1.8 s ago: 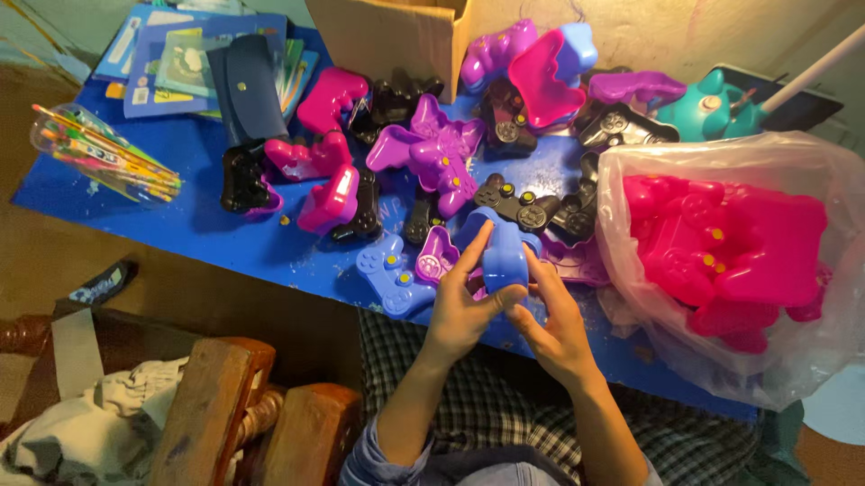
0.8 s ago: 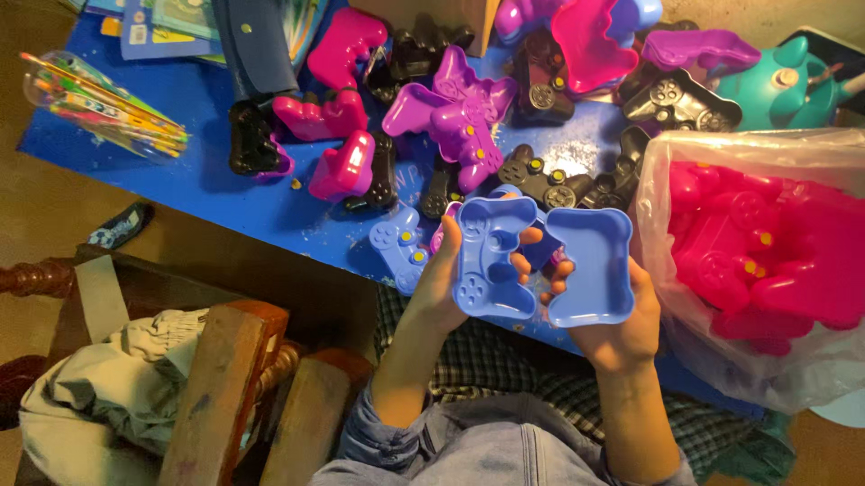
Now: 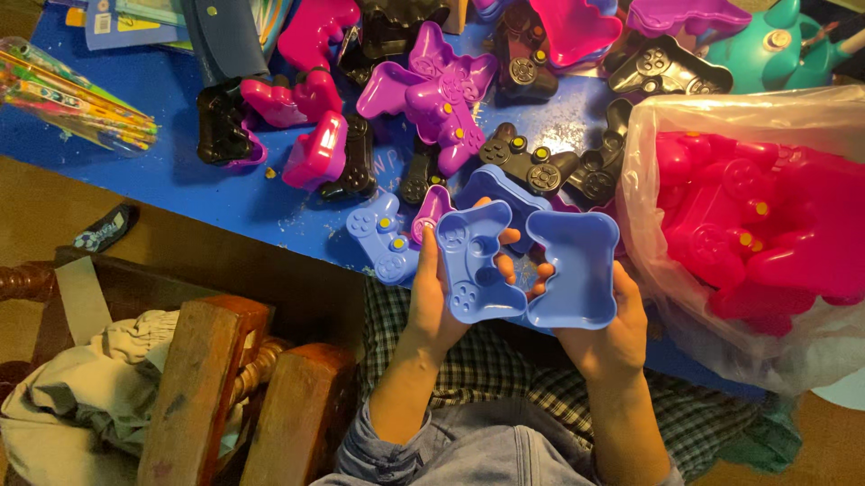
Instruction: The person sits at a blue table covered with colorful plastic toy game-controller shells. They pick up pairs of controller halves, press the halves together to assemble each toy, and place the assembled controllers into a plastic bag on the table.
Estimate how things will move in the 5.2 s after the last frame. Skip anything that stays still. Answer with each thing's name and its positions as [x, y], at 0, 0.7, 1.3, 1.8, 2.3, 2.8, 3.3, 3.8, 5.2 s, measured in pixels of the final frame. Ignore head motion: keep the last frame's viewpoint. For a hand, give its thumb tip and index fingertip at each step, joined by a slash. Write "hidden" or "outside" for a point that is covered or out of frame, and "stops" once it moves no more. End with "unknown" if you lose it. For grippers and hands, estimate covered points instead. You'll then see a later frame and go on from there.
blue controller front half with yellow buttons: [476, 263] [490, 301] [523, 295] [513, 308] [550, 316] [505, 266] [492, 246] [500, 242] [507, 261]
blue controller back half: [574, 269] [589, 288] [582, 277] [561, 299] [639, 303] [572, 270] [527, 243] [523, 240] [527, 260]
left hand: [423, 225]/[485, 201] [516, 345]/[486, 255] [553, 343]/[511, 270] [543, 357]/[505, 289] [563, 356]/[557, 295] [540, 303]/[478, 234] [493, 252]/[478, 201] [502, 260]/[494, 216] [461, 259]/[487, 197]
right hand: [612, 260]/[561, 247] [555, 327]/[597, 265] [544, 305]/[606, 262] [552, 329]/[575, 296] [650, 358]/[662, 300] [616, 280]/[585, 246] [527, 285]/[550, 223] [519, 283]/[541, 220] [561, 266]/[532, 219]

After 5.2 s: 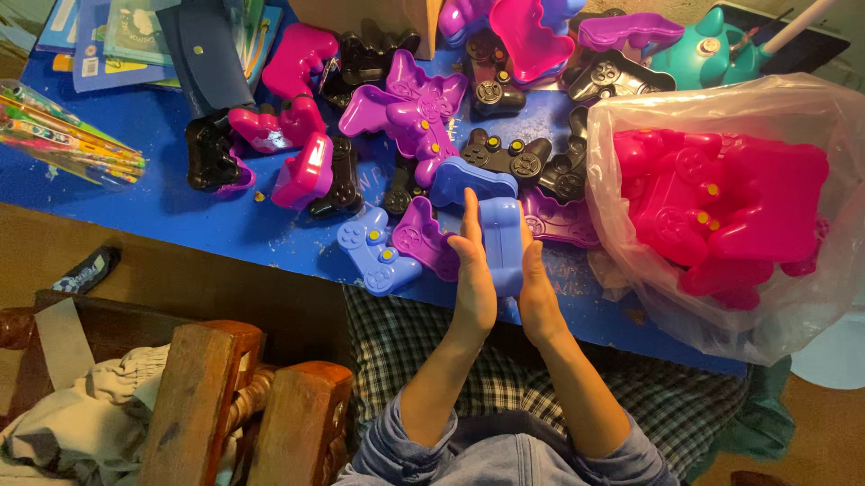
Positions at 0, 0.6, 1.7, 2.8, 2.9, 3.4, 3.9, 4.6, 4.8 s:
blue controller front half with yellow buttons: [492, 244] hidden [479, 276] [691, 202] [690, 185] [735, 120] [743, 130] stops
blue controller back half: [511, 244] [481, 235] [485, 261] hidden hidden hidden hidden hidden hidden
clear plastic bag of pink controllers: [726, 216] [726, 216] [726, 216] [726, 216] [721, 225] [716, 196] [708, 206] [720, 200] [716, 198]
left hand: [451, 243]/[469, 192] [460, 234]/[457, 194] [403, 238]/[449, 243] [642, 228]/[642, 175] [642, 217]/[651, 158] [583, 169]/[598, 109] [625, 204]/[637, 155] [604, 259]/[590, 179] [538, 279]/[544, 240]
right hand: [541, 245]/[512, 211] [548, 262]/[547, 212] [479, 295]/[514, 240] [672, 240]/[720, 211] [639, 253]/[694, 197] [714, 172]/[749, 116] [809, 243]/[859, 220] [751, 217]/[804, 186] [626, 224]/[651, 189]

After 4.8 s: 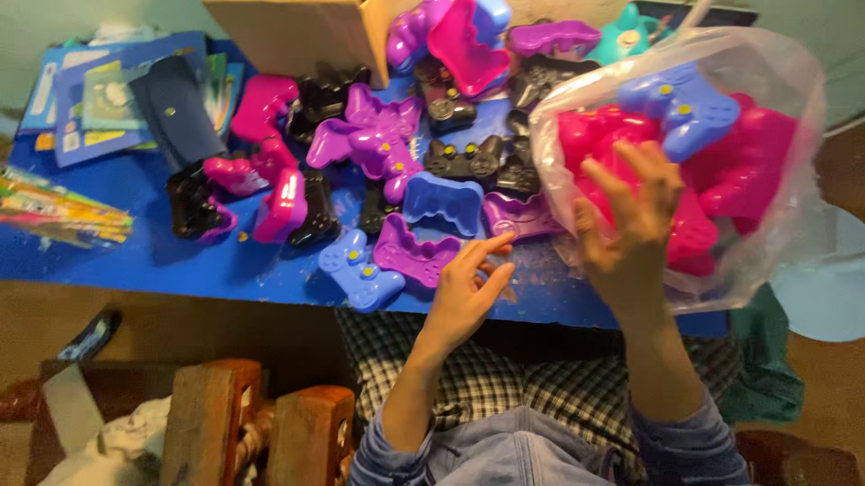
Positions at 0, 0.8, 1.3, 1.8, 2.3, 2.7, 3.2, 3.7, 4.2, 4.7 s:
purple controller front half with yellow buttons: [385, 157] [385, 157] [385, 157] [385, 157] [385, 157] [385, 157] [345, 118] [355, 99] [484, 183] [519, 231]
purple controller back half: [334, 142] [334, 142] [334, 142] [334, 142] [334, 142] [334, 142] [294, 111] [294, 106] [412, 192] [447, 234]
hollow purple controller shell: [416, 254] [413, 222] [402, 220] [402, 220] [402, 220] [423, 230] [414, 185] stops
hollow purple controller shell: [520, 216] [520, 216] [520, 216] [440, 191] [463, 206] [467, 199] [486, 180] stops
left hand: [510, 269]/[510, 231] [453, 255]/[448, 229] [407, 271]/[396, 250] [430, 267]/[432, 254] [450, 275]/[456, 263] [418, 209]/[415, 191] [338, 122]/[320, 110] [313, 113]/[302, 103] [384, 213]/[385, 212] [420, 249]/[426, 248]
right hand: [577, 204]/[591, 168] [461, 245]/[487, 193] [473, 158]/[504, 113] [471, 165]/[464, 149] [476, 240]/[467, 210] [454, 231]/[447, 209] [343, 133]/[338, 95] [344, 109]/[332, 77] [511, 204]/[514, 155] [543, 266]/[560, 193]

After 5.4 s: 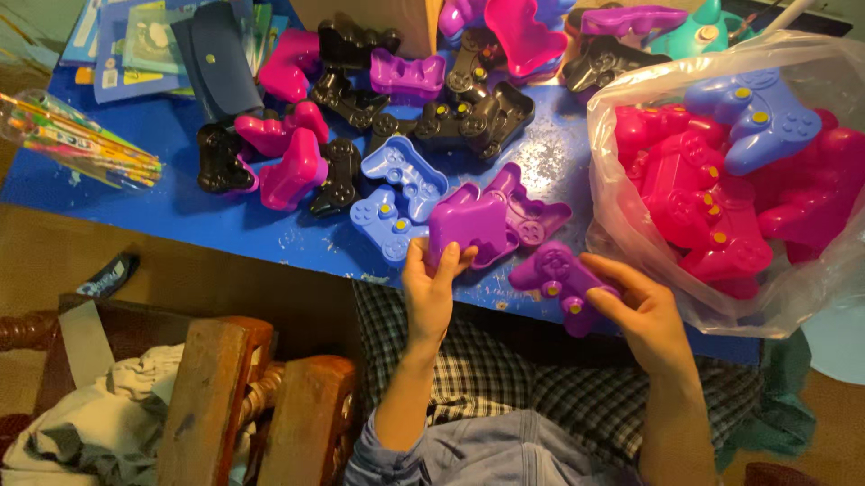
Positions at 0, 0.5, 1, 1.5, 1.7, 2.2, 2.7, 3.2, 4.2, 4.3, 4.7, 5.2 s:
purple controller front half with yellow buttons: [562, 285] [519, 212] [539, 258] [527, 221] [525, 214] [491, 209] [454, 219] [446, 219] [446, 239] [438, 237] [445, 243] [477, 224]
purple controller back half: [468, 227] [473, 198] [455, 251] [457, 238] [472, 239] [476, 242] [483, 251] [516, 241] [497, 236] [490, 240] [485, 244] [525, 218]
left hand: [450, 247]/[447, 244] [471, 217]/[461, 214] [455, 282]/[446, 272] [460, 274]/[450, 252] [490, 288]/[481, 254] [486, 253]/[469, 214] [427, 234]/[428, 207] [402, 231]/[417, 206] [458, 261]/[443, 220] [457, 257]/[440, 221] [465, 256]/[450, 221] [468, 232]/[454, 196]
right hand: [591, 294]/[586, 259] [550, 227]/[544, 203] [571, 247]/[570, 219] [564, 242]/[569, 209] [556, 239]/[565, 208] [497, 268]/[504, 232] [471, 303]/[481, 255] [535, 282]/[541, 274] [539, 268]/[549, 228] [532, 267]/[549, 219] [504, 277]/[513, 231] [536, 243]/[518, 214]

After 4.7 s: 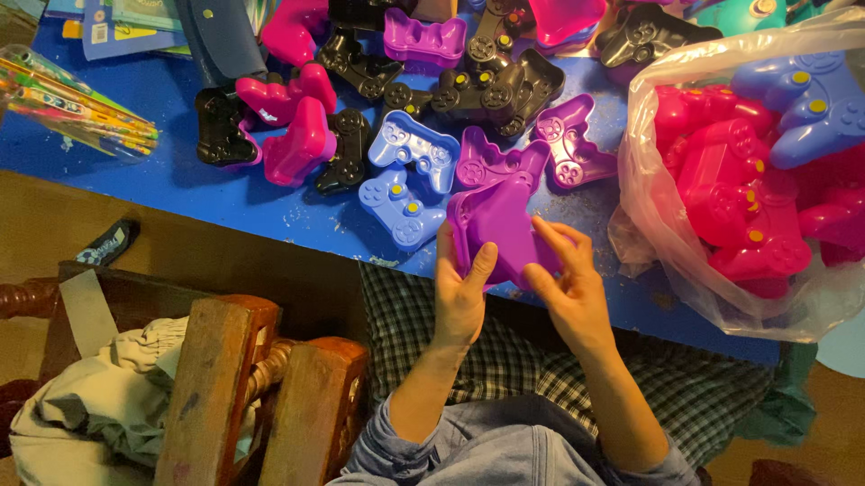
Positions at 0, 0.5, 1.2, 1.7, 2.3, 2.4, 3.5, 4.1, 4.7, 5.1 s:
purple controller front half with yellow buttons: [462, 229] [498, 210] [510, 214] [511, 219] [517, 220] [517, 219] [510, 210] [524, 212] stops
purple controller back half: [507, 234] [552, 207] [537, 215] [534, 220] [541, 221] [541, 220] [533, 210] stops
left hand: [485, 245]/[469, 207] [489, 220]/[475, 180] [511, 249]/[494, 202] [509, 250]/[497, 205] [514, 248]/[503, 205] [515, 246]/[503, 204] [509, 241]/[501, 200] [530, 238]/[519, 193] [491, 224]/[507, 180] [504, 234]/[504, 177]
right hand: [525, 268]/[536, 219] [561, 235]/[542, 201] [529, 262]/[536, 200] [528, 264]/[532, 204] [537, 264]/[532, 209] [536, 263]/[531, 208] [516, 262]/[512, 217] [531, 256]/[527, 214] [540, 244]/[517, 207] [550, 245]/[523, 205]

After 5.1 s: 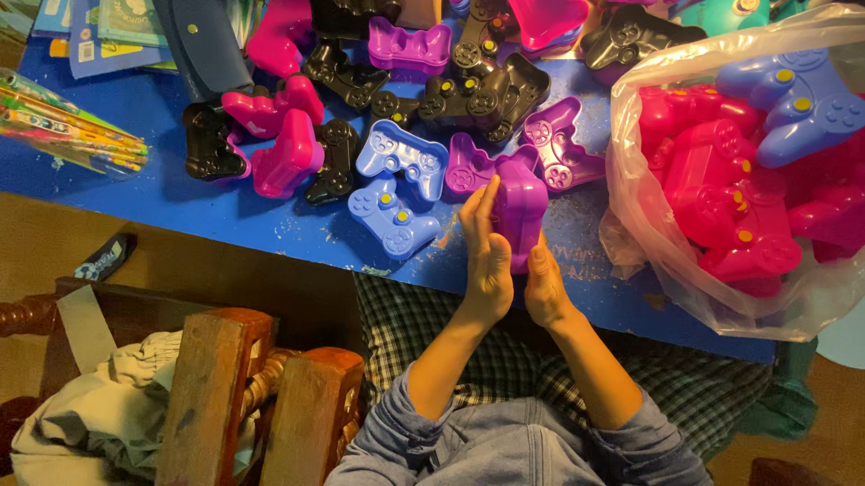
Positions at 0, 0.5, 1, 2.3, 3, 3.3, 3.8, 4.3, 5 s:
purple controller front half with yellow buttons: [508, 216] [505, 221] [501, 227] [512, 230] [511, 229] [499, 234] [516, 231] [527, 235] [516, 232]
purple controller back half: [528, 213] [511, 207] [509, 216] [505, 231] [499, 243] [485, 247] [514, 252] [524, 258] [514, 253]
left hand: [492, 241]/[492, 183] [499, 226]/[488, 192] [470, 235]/[480, 189] [531, 255]/[487, 193] [516, 261]/[478, 187] [494, 269]/[464, 191] [496, 269]/[477, 204] [506, 272]/[481, 201] [476, 247]/[475, 214]
right hand: [540, 249]/[514, 210] [522, 263]/[555, 197] [517, 256]/[535, 215] [503, 245]/[524, 205] [514, 262]/[530, 206] [507, 264]/[527, 209] [532, 261]/[560, 211] [529, 277]/[569, 227] [535, 273]/[552, 229]

